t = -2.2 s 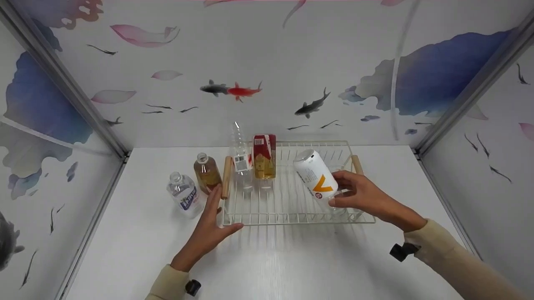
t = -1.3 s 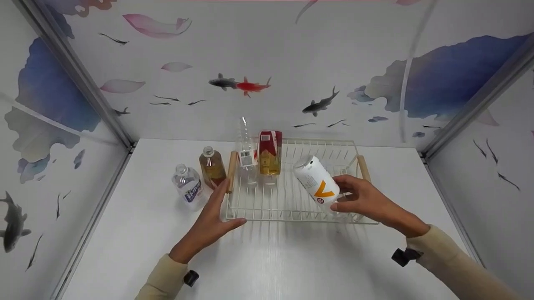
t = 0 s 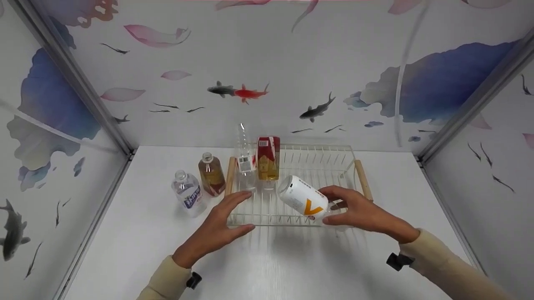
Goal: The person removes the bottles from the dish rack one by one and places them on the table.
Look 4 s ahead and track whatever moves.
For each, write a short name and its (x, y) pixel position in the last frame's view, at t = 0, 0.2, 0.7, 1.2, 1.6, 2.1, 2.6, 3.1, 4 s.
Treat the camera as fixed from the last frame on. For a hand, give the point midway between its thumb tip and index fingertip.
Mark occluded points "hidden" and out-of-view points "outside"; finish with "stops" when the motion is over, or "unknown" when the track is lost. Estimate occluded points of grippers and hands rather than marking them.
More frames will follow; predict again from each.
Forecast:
clear bottle with white label and orange V: (306, 199) (305, 201) (302, 208) (298, 216) (295, 220) (292, 225) (289, 231) (289, 237) (292, 239)
left hand: (259, 210) (261, 210) (265, 211) (268, 214) (271, 216) (277, 220) (286, 228) (293, 236) (298, 239)
right hand: (321, 208) (319, 210) (316, 215) (313, 221) (309, 224) (307, 227) (304, 231) (305, 235) (306, 238)

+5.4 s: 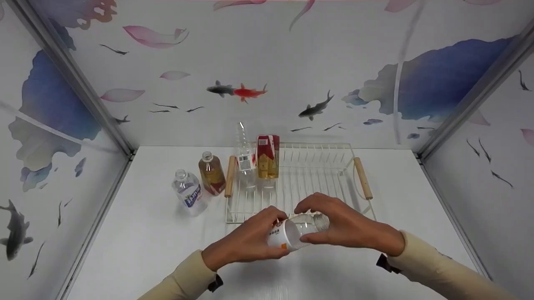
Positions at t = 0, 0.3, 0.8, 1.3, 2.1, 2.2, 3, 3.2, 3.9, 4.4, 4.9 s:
clear bottle with white label and orange V: (290, 232) (287, 234) (279, 235) (273, 242) (286, 251) (288, 250) (299, 246) (300, 246) stops
left hand: (295, 235) (291, 236) (282, 237) (279, 244) (292, 251) (295, 250) (304, 248) (306, 247) (308, 245) stops
right hand: (301, 227) (302, 225) (300, 222) (301, 212) (304, 196) (305, 193) (301, 180) (300, 179) (296, 175) stops

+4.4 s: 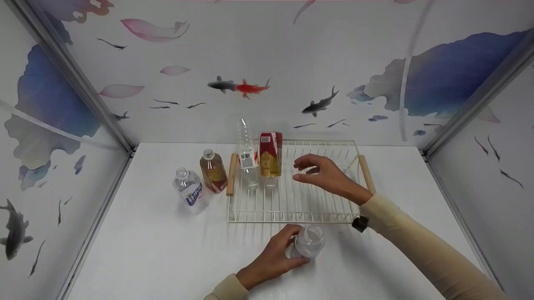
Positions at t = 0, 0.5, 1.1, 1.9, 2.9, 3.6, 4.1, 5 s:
left hand: (313, 244) (312, 243) (298, 243) (281, 241) (252, 212) (247, 201) stops
right hand: (297, 172) (297, 172) (298, 171) (295, 170) (290, 163) (282, 160) stops

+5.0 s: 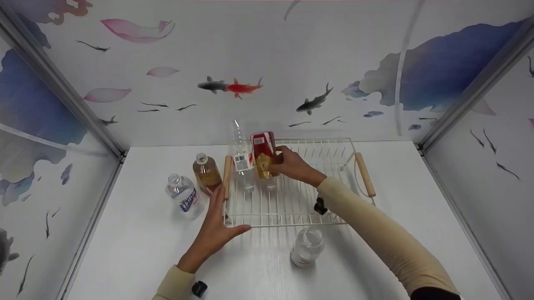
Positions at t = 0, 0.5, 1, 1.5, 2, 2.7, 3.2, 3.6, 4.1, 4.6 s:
bottle with red and gold label: (265, 158) (274, 154) (287, 153) (291, 160) (295, 166) (300, 172) (301, 177) (299, 183) (295, 190) (290, 197)
left hand: (244, 204) (243, 204) (244, 203) (243, 204) (240, 205) (241, 207) (247, 207) (252, 207) (257, 206) (261, 203)
right hand: (274, 159) (282, 156) (295, 156) (300, 165) (305, 169) (310, 175) (311, 180) (308, 186) (303, 192) (298, 198)

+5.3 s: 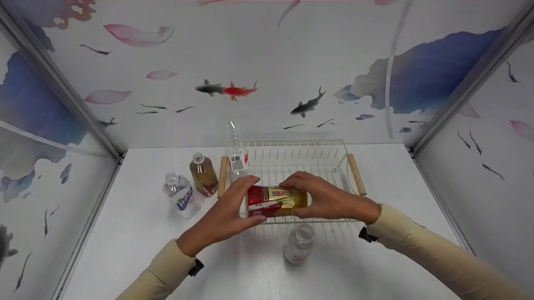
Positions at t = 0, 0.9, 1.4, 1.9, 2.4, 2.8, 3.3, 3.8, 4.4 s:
bottle with red and gold label: (279, 201) (274, 206) (272, 209) (270, 210) (267, 215) (265, 218) (264, 226) (265, 239) (268, 247)
left hand: (268, 200) (278, 206) (278, 211) (274, 214) (270, 219) (268, 222) (269, 230) (273, 241) (277, 247)
right hand: (287, 202) (283, 208) (281, 209) (282, 204) (285, 200) (288, 196) (292, 192) (294, 190) (296, 185)

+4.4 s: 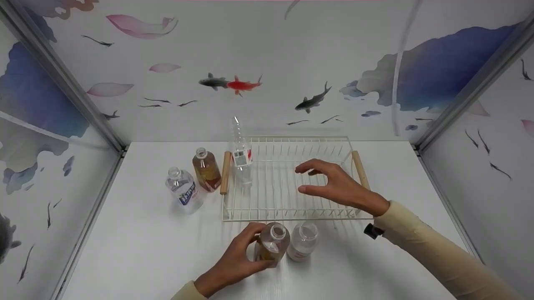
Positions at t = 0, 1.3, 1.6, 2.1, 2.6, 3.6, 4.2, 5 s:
left hand: (280, 244) (282, 240) (282, 240) (282, 238) (277, 240) (256, 233) (234, 215) (236, 206)
right hand: (300, 182) (299, 167) (296, 164) (289, 160) (282, 162) (274, 158) (269, 158) (261, 159)

